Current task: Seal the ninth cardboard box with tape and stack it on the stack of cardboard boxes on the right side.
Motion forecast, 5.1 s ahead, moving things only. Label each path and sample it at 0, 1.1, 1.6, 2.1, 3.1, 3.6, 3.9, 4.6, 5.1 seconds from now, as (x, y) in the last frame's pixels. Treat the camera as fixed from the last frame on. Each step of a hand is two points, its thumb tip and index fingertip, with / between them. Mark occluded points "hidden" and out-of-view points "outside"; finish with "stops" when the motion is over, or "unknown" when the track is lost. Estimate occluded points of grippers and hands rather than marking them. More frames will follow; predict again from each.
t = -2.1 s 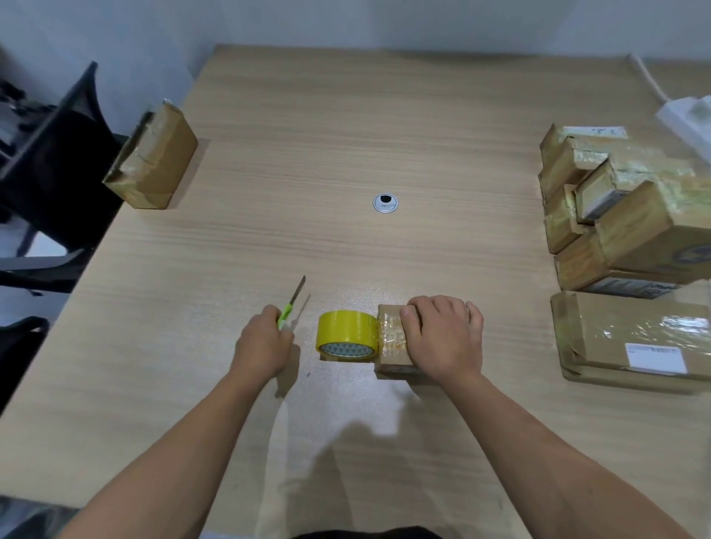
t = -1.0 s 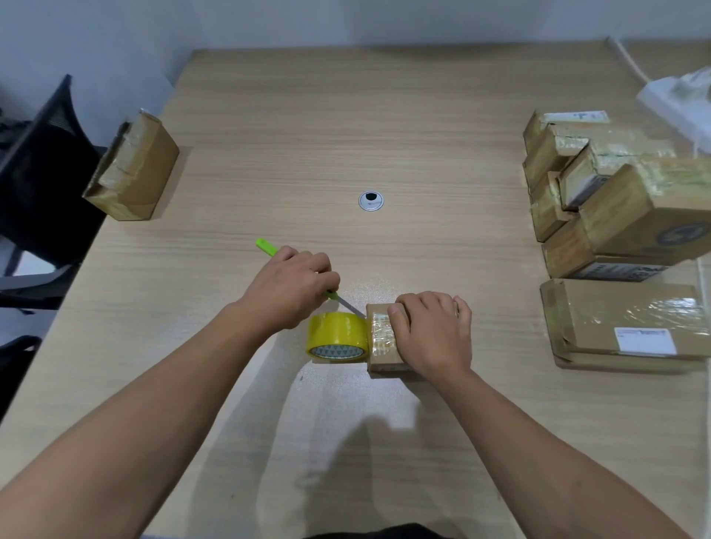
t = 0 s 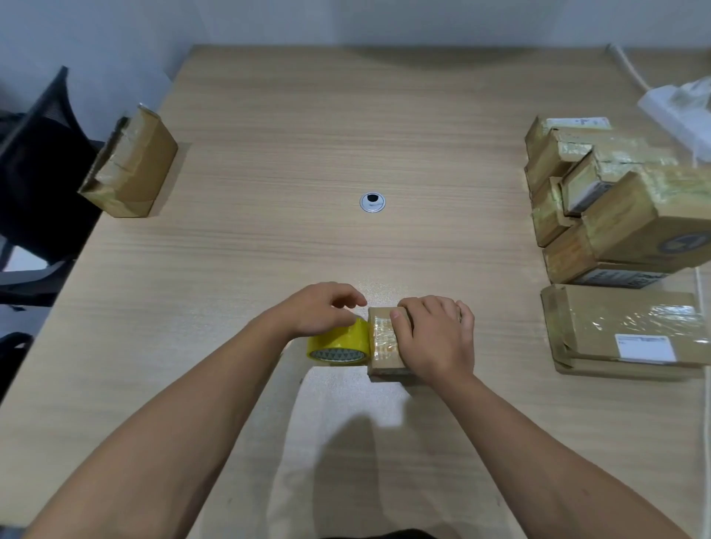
yellow tape roll: (339, 340) (332, 343) (307, 348) (293, 362) (235, 361) (192, 388) (190, 381) (186, 378) (179, 375)
left hand: (352, 318)/(365, 307) (348, 318)/(351, 322) (321, 317)/(325, 322) (309, 323)/(317, 324) (223, 372)/(237, 372) (175, 414)/(172, 425) (165, 399)/(157, 413) (159, 382)/(148, 397) (281, 286)/(287, 296)
right hand: (400, 308)/(399, 310) (399, 309)/(400, 309) (381, 303)/(384, 281) (317, 324)/(318, 335) (263, 288)/(260, 300) (219, 306)/(224, 305) (221, 311)/(221, 309) (229, 293)/(236, 294) (339, 260)/(334, 267)

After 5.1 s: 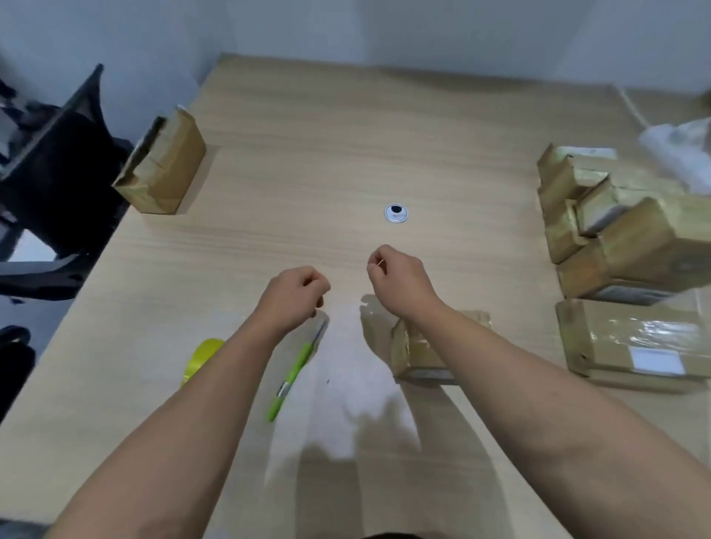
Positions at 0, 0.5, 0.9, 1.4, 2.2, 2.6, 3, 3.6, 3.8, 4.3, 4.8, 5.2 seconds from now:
small taped cardboard box: (441, 346) (450, 344) (448, 345) (449, 342) (449, 340) (445, 341) (445, 342) (443, 342) (443, 342) (448, 342) (444, 333) (446, 328)
left hand: (322, 286)/(328, 295) (414, 313)/(421, 304) (427, 327)/(405, 310) (433, 304)/(398, 295) (439, 310)/(404, 291) (410, 311)/(407, 291) (425, 315)/(397, 300) (422, 332)/(400, 303) (413, 333)/(404, 310) (442, 339)/(415, 307) (411, 329)/(405, 303) (396, 322)/(384, 310)
right hand: (379, 264)/(372, 270) (484, 313)/(492, 299) (488, 327)/(493, 311) (455, 315)/(477, 310) (452, 313)/(477, 318) (469, 316)/(476, 312) (467, 317)/(485, 308) (467, 329)/(485, 307) (478, 330)/(488, 306) (461, 337)/(477, 312) (502, 327)/(493, 314) (489, 311)/(473, 312)

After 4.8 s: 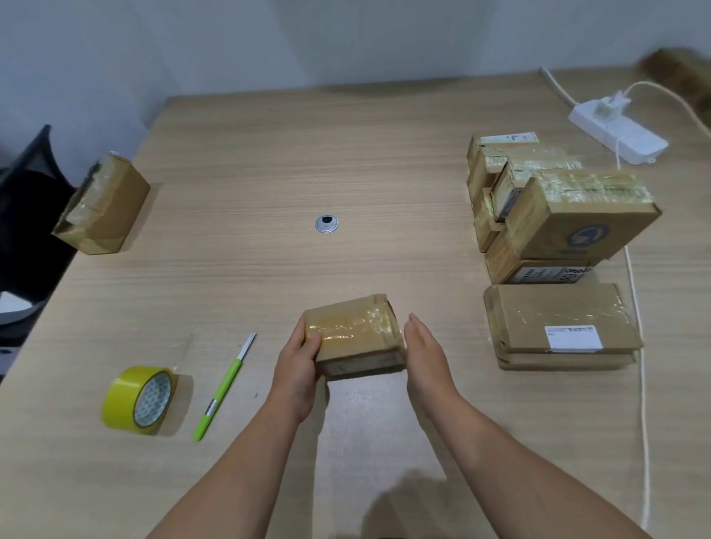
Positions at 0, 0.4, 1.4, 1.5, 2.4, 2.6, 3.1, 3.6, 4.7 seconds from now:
small taped cardboard box: (354, 335) (353, 330) (339, 326) (339, 326) (338, 325) (337, 324) (338, 325) (327, 316) (336, 339)
left hand: (319, 335)/(316, 310) (303, 330)/(300, 319) (310, 311)/(303, 294) (308, 310)/(305, 294) (320, 331)/(310, 302) (314, 332)/(310, 304) (315, 308)/(304, 298) (278, 309)/(288, 300) (314, 330)/(291, 310)
right hand: (407, 322)/(407, 310) (388, 308)/(377, 311) (360, 297)/(373, 281) (362, 296)/(372, 281) (357, 313)/(371, 293) (358, 312)/(364, 294) (355, 297)/(359, 304) (378, 301)/(386, 303) (355, 323)/(364, 322)

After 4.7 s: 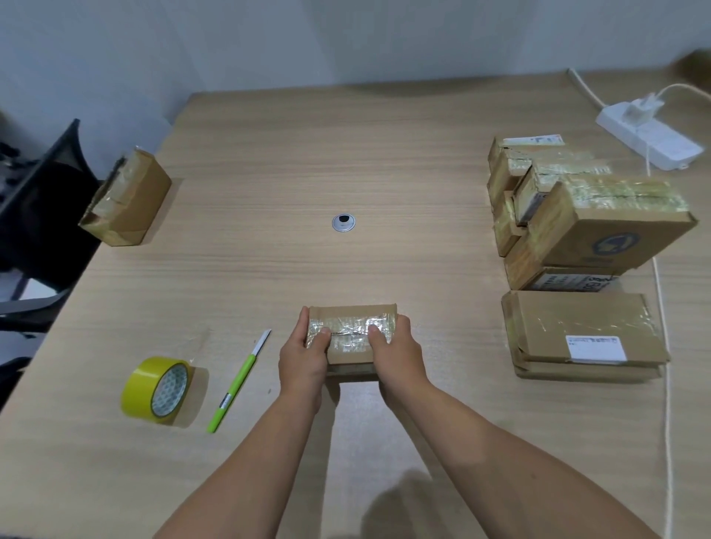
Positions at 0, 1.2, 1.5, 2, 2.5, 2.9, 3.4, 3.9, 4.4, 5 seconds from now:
small taped cardboard box: (351, 339) (353, 340) (352, 340) (351, 341) (348, 333) (361, 327) (359, 331) (359, 330) (359, 332) (357, 341)
left hand: (329, 330)/(306, 308) (306, 322)/(312, 314) (336, 332)/(318, 313) (315, 338)/(319, 316) (304, 334)/(306, 312) (318, 311)/(327, 300) (342, 309)/(330, 295) (344, 311)/(337, 296) (335, 320)/(331, 296) (303, 333)/(313, 318)
right hand: (370, 324)/(380, 323) (381, 317)/(391, 317) (357, 332)/(382, 320) (387, 328)/(384, 313) (406, 316)/(406, 317) (382, 296)/(374, 300) (381, 303)/(371, 307) (374, 303)/(383, 298) (382, 312)/(392, 295) (373, 326)/(385, 321)

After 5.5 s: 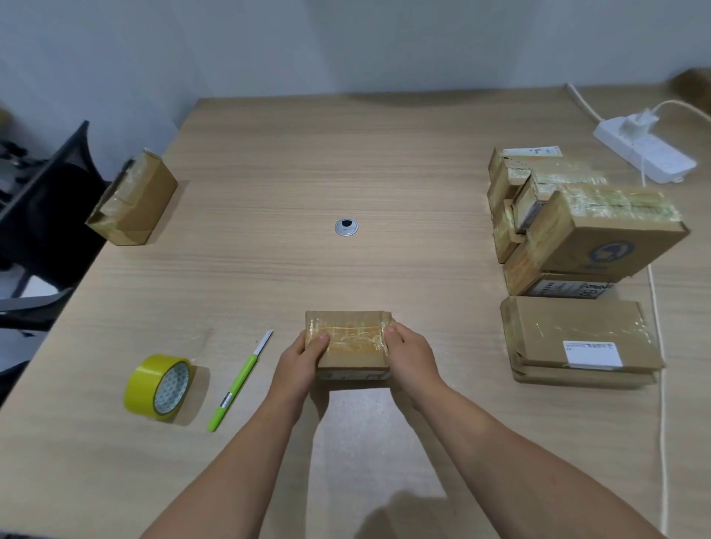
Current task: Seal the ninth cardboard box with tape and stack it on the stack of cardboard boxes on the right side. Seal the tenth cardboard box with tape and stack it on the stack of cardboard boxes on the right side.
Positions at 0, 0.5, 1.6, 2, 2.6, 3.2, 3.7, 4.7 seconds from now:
small taped cardboard box: (348, 345) (345, 336) (342, 348) (442, 334) (572, 310) (592, 305) stops
left hand: (325, 331)/(332, 332) (308, 354)/(320, 369) (293, 354)/(301, 340) (391, 333)/(401, 318) (538, 301)/(542, 287) (521, 303)/(516, 290) (348, 375)/(351, 359) (127, 281)/(121, 273)
right hand: (392, 329)/(382, 343) (396, 346)/(376, 348) (400, 342)/(378, 367) (522, 337)/(498, 345) (677, 317)/(648, 320) (674, 341)/(650, 347) (424, 383)/(421, 399) (238, 321)/(233, 331)

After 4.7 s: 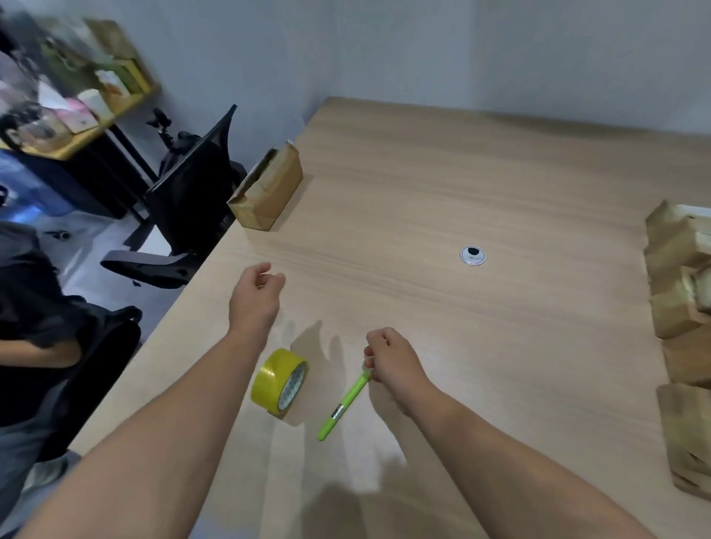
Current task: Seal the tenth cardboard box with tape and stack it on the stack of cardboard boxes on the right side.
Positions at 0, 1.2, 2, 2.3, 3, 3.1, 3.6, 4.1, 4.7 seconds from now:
yellow tape roll: (280, 382) (280, 382) (280, 382) (280, 382) (282, 378) (285, 373) (458, 384) (480, 393) (481, 397)
long worn cardboard box: (267, 187) (310, 215) (467, 390) (453, 393) (452, 388) (453, 389) (460, 396) (486, 418) (504, 423)
left hand: (279, 274)/(270, 263) (285, 234)/(277, 204) (414, 418)/(444, 365) (361, 346)/(353, 324) (302, 345)/(301, 350) (305, 333)/(305, 340) (505, 362)/(513, 371) (528, 385)/(515, 374) (517, 377)/(505, 371)
right hand: (372, 338)/(365, 346) (357, 275)/(349, 276) (536, 392)/(544, 367) (523, 386)/(524, 367) (506, 381)/(511, 375) (507, 381)/(507, 380) (527, 396)/(519, 379) (545, 404)/(528, 382) (558, 397)/(530, 404)

